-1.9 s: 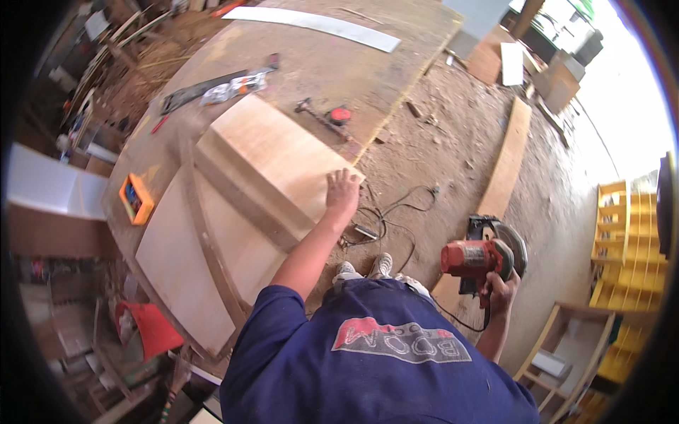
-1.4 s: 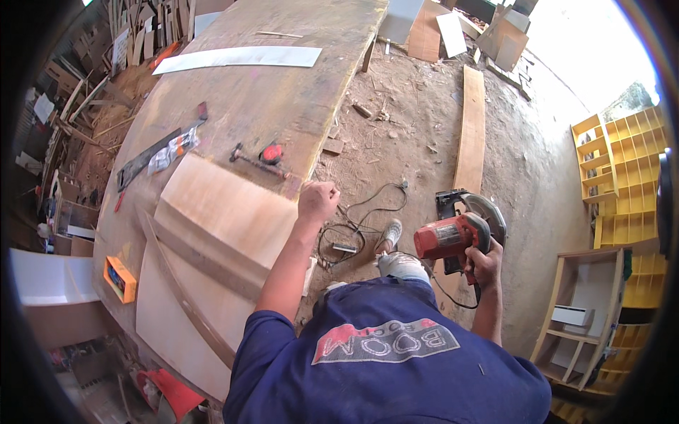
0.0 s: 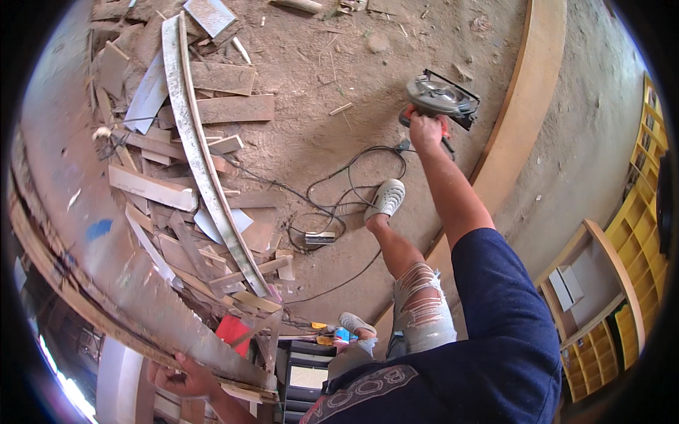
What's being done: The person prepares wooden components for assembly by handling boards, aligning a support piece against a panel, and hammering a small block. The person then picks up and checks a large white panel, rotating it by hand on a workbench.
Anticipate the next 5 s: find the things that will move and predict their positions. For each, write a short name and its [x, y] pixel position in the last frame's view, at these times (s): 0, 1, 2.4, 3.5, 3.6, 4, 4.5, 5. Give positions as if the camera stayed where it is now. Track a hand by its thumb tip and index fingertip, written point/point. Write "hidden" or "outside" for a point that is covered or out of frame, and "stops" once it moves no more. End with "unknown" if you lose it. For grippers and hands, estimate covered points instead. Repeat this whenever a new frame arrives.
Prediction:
red circular saw: [439, 102] [398, 119] stops
narrow plywood board with one white face: [194, 368] [194, 368] [196, 382] [236, 413] [236, 414] [237, 408] outside outside
left hand: [174, 353]/[172, 367] [194, 327]/[179, 338] [270, 386]/[257, 373] [234, 415]/[229, 401] [233, 419]/[229, 405] [241, 398]/[231, 388] [247, 418]/[233, 405] [207, 423]/[205, 409]
right hand: [417, 126]/[416, 121] [366, 224]/[371, 217] [249, 398]/[249, 389] outside outside [297, 420]/outside [313, 417]/outside outside

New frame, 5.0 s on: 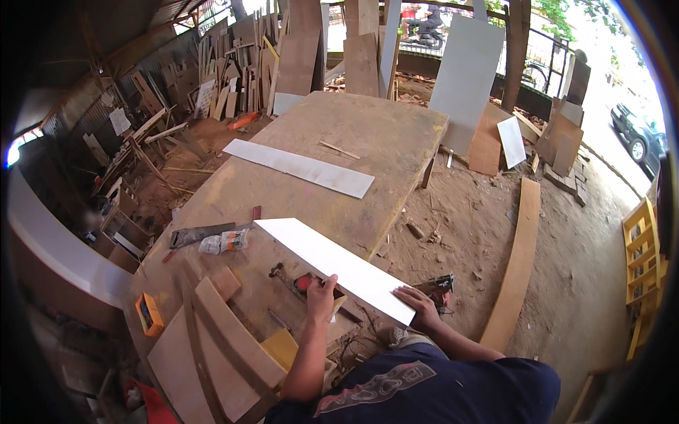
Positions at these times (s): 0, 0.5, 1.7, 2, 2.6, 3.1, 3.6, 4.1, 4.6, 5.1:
narrow plywood board with one white face: [337, 265] [368, 230] [345, 216] stops
large triangular wooden square: [221, 355] [221, 355] [221, 355] [221, 355] [221, 368] [224, 364] [219, 368] [211, 369] [220, 375] [219, 373]
left hand: [334, 276]/[335, 277] [353, 282]/[350, 277] [258, 404]/[256, 404] [264, 396]/[248, 391] [261, 383]/[254, 386] [268, 392]/[242, 369] [270, 388]/[245, 365] [227, 383]/[234, 381] [222, 411]/[230, 393] [211, 415]/[221, 388]
right hand: [399, 311]/[395, 293] [411, 269]/[412, 265] [333, 370]/[344, 375] [291, 399]/[302, 404] [272, 397]/[276, 400] [272, 396]/[277, 397] [266, 397]/[272, 394] [243, 419]/[245, 408] [286, 318]/[287, 310] [311, 289]/[309, 280]

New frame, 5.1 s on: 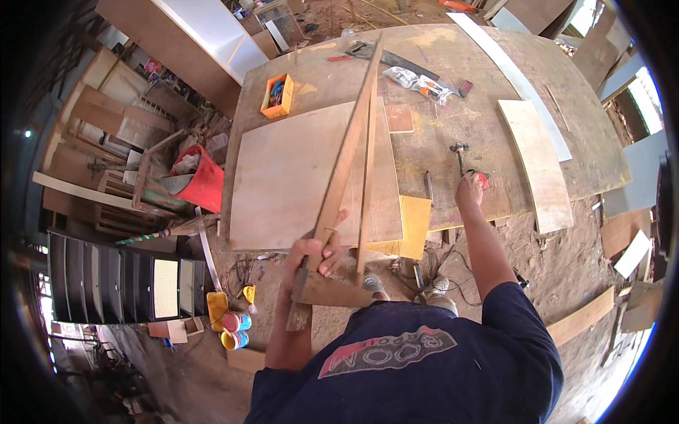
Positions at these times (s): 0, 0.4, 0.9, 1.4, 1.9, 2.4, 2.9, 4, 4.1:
large triangular wooden square: [348, 196] [361, 184] [355, 188] [352, 187] [353, 185] [352, 188] [353, 188] [358, 193] [357, 194]
ball-peen hammer: [462, 162] [466, 186] [370, 216] [363, 219] [373, 211] [358, 223] [360, 215] [421, 242] [420, 244]
left hand: [319, 242]/[344, 216] [327, 229]/[357, 198] [318, 208]/[347, 213] [321, 207]/[347, 206] [322, 210]/[346, 208] [320, 210]/[345, 209] [321, 213]/[344, 220] [339, 205]/[318, 204] [338, 204]/[318, 204]
right hand: [465, 187]/[469, 178] [473, 203]/[477, 205] [392, 241]/[387, 251] [389, 238]/[391, 245] [390, 238]/[392, 245] [387, 238]/[390, 244] [381, 240]/[386, 246] [433, 267]/[431, 278] [433, 268]/[432, 279]

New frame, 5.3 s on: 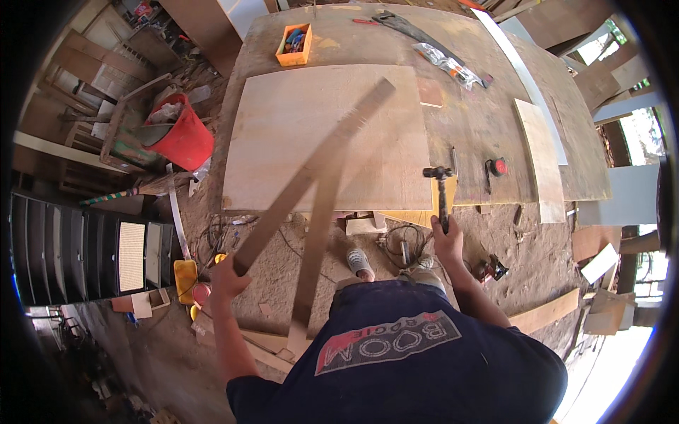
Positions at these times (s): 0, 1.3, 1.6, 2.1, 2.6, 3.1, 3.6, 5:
large triangular wooden square: [302, 217] [374, 193] [372, 193] [373, 194] [370, 194] [371, 194] [371, 192] [399, 184]
ball-peen hammer: [440, 194] [464, 185] [449, 156] [445, 154] [452, 144] [444, 156] [445, 149] [484, 187]
left hand: [245, 273]/[236, 255] [352, 164]/[325, 170] [350, 166]/[321, 171] [351, 168]/[322, 171] [349, 169]/[320, 171] [352, 168]/[324, 170] [353, 167]/[321, 170] [348, 179]/[318, 190]
right hand: [433, 219]/[440, 229] [463, 205]/[464, 215] [453, 176]/[456, 185] [452, 170]/[457, 177] [455, 169]/[460, 176] [452, 173]/[457, 178] [447, 174]/[453, 180] [482, 206]/[489, 204]

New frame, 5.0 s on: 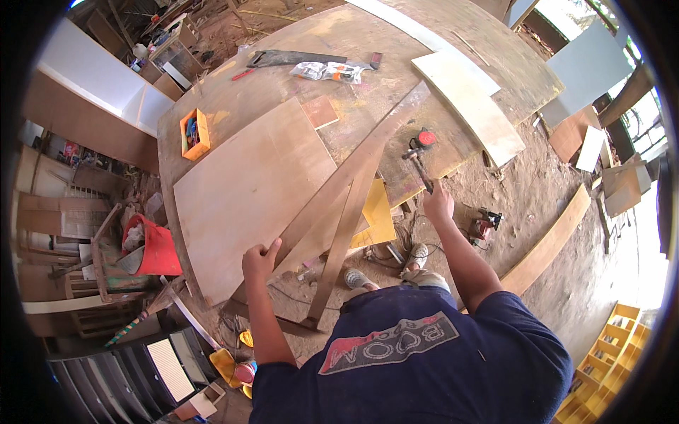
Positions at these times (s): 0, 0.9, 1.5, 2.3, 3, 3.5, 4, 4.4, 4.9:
large triangular wooden square: [331, 217] [405, 206] [444, 204] [373, 264] [260, 380] [219, 402] [193, 370] [171, 316] [186, 281]
left hand: [282, 241]/[266, 261] [343, 260]/[324, 275] [369, 256]/[347, 264] [366, 325]/[354, 276] [239, 371]/[248, 359] [189, 391]/[188, 382] [167, 355]/[165, 351] [164, 311]/[159, 304] [192, 289]/[191, 286]
right hand: [426, 189]/[433, 182] [432, 161]/[438, 144] [492, 157]/[483, 146] [367, 284]/[369, 263] [369, 339]/[371, 332] [357, 359]/[359, 352] [302, 337]/[307, 331] [255, 331]/[261, 326] [218, 300]/[218, 295]

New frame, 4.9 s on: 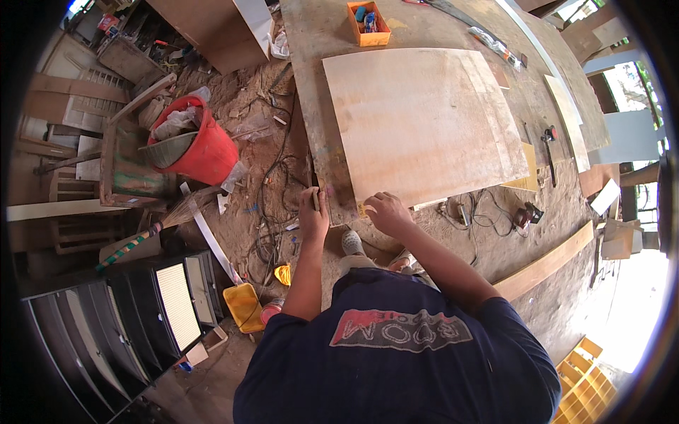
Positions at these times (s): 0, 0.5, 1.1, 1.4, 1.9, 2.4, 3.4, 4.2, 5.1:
large triangular wooden square: [312, 180] [316, 194] hidden hidden hidden hidden hidden hidden hidden
left hand: [322, 193]/[317, 189] [331, 216]/[320, 204] [356, 209]/[354, 206] [356, 207]/[354, 208] [357, 205]/[352, 208] [357, 203]/[348, 205] [353, 242]/[342, 241] [366, 231]/[356, 231] [370, 249]/[362, 244]
right hand: [369, 211]/[368, 205] [365, 216]/[357, 193] [371, 216]/[364, 194] [371, 218]/[365, 196] [385, 217]/[375, 196] [383, 222]/[373, 193] stops

